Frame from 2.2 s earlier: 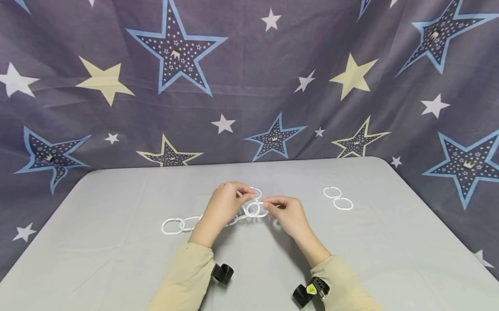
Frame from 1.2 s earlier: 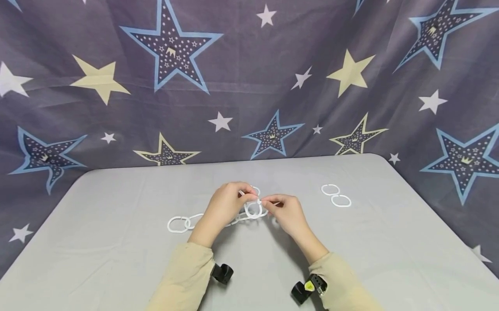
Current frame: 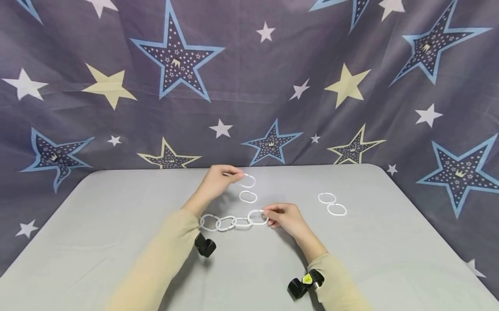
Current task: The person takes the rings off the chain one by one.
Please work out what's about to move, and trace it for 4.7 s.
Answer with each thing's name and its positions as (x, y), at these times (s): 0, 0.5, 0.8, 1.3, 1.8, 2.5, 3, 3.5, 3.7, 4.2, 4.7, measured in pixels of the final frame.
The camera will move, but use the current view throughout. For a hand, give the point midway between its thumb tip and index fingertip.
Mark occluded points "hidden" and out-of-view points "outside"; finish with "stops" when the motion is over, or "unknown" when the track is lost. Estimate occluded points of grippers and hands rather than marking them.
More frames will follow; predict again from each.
white plastic ring chain: (226, 223) (237, 222) (237, 222) (238, 222) (226, 223) (217, 224) (222, 225) stops
white plastic ring: (246, 181) (259, 179) (266, 190) (269, 194) stops
white plastic ring: (242, 222) (242, 222) (242, 222) (242, 222) (242, 222) (245, 223) (243, 219) (241, 214) (241, 212) (245, 211) (245, 208)
left hand: (239, 173) (251, 173) (256, 187) (257, 189) (245, 197) (243, 225) (242, 217) (239, 208) (238, 206) (241, 204) (240, 202)

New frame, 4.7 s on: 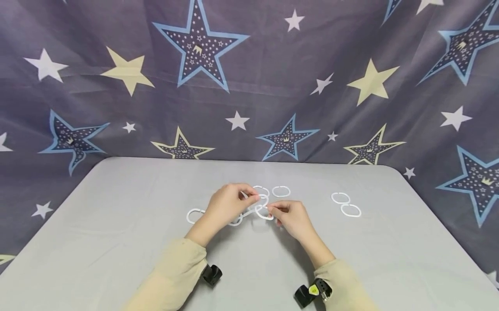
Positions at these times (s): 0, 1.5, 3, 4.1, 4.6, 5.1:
white plastic ring: (265, 212) (262, 211) (281, 202) (303, 190) stops
right hand: (262, 207) (263, 205) (282, 195) (305, 186) stops

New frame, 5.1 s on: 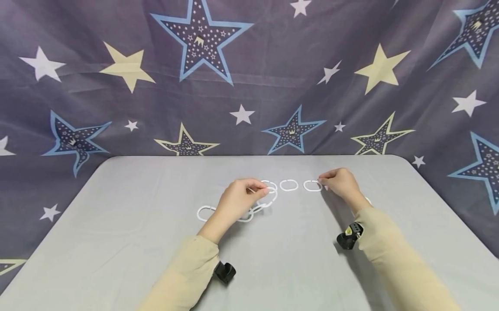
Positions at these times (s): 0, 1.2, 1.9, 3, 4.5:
white plastic ring: (267, 196) (265, 194) (263, 192) (258, 192) (247, 200)
left hand: (264, 189) (261, 186) (259, 184) (254, 186) (243, 194)
right hand: (314, 178) (266, 199) (258, 203) stops

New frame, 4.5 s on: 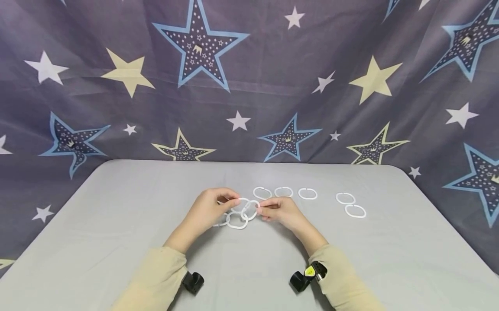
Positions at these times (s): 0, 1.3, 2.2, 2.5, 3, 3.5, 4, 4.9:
white plastic ring: (240, 206) (241, 211) (234, 197) (236, 195) (240, 191) stops
left hand: (236, 200) (236, 205) (230, 193) (232, 188) (239, 185) (242, 187) (239, 191) (229, 217)

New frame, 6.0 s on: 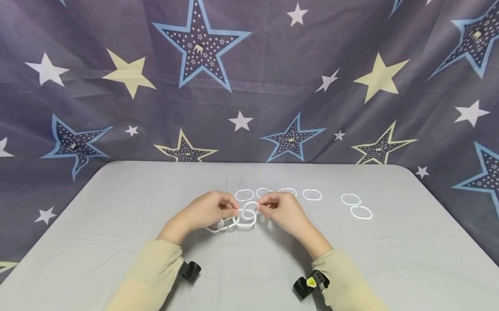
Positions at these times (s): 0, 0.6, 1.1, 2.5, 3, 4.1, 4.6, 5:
white plastic ring: (251, 211) (254, 212) (254, 209) (294, 201) (295, 207) hidden (294, 209) (294, 209)
right hand: (252, 206) (254, 206) (255, 206) (296, 200) (298, 210) (268, 209) (250, 221) (250, 220)

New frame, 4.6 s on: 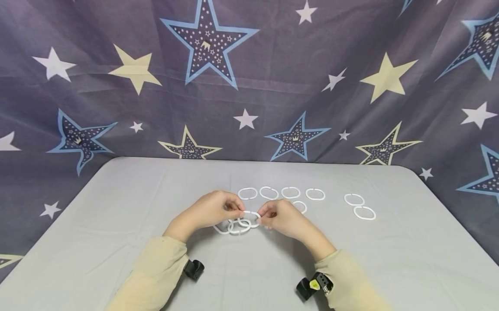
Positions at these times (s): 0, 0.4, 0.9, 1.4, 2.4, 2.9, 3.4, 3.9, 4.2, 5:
white plastic ring chain: (238, 225) (238, 224) (237, 224) (235, 221) (233, 217) stops
left hand: (239, 214) (239, 214) (239, 214) (235, 210) (230, 203) (229, 201) (227, 202) (226, 200) (230, 199) (231, 199)
right hand: (254, 219) (253, 219) (252, 219) (253, 217) (234, 225) (227, 224) (228, 223) stops

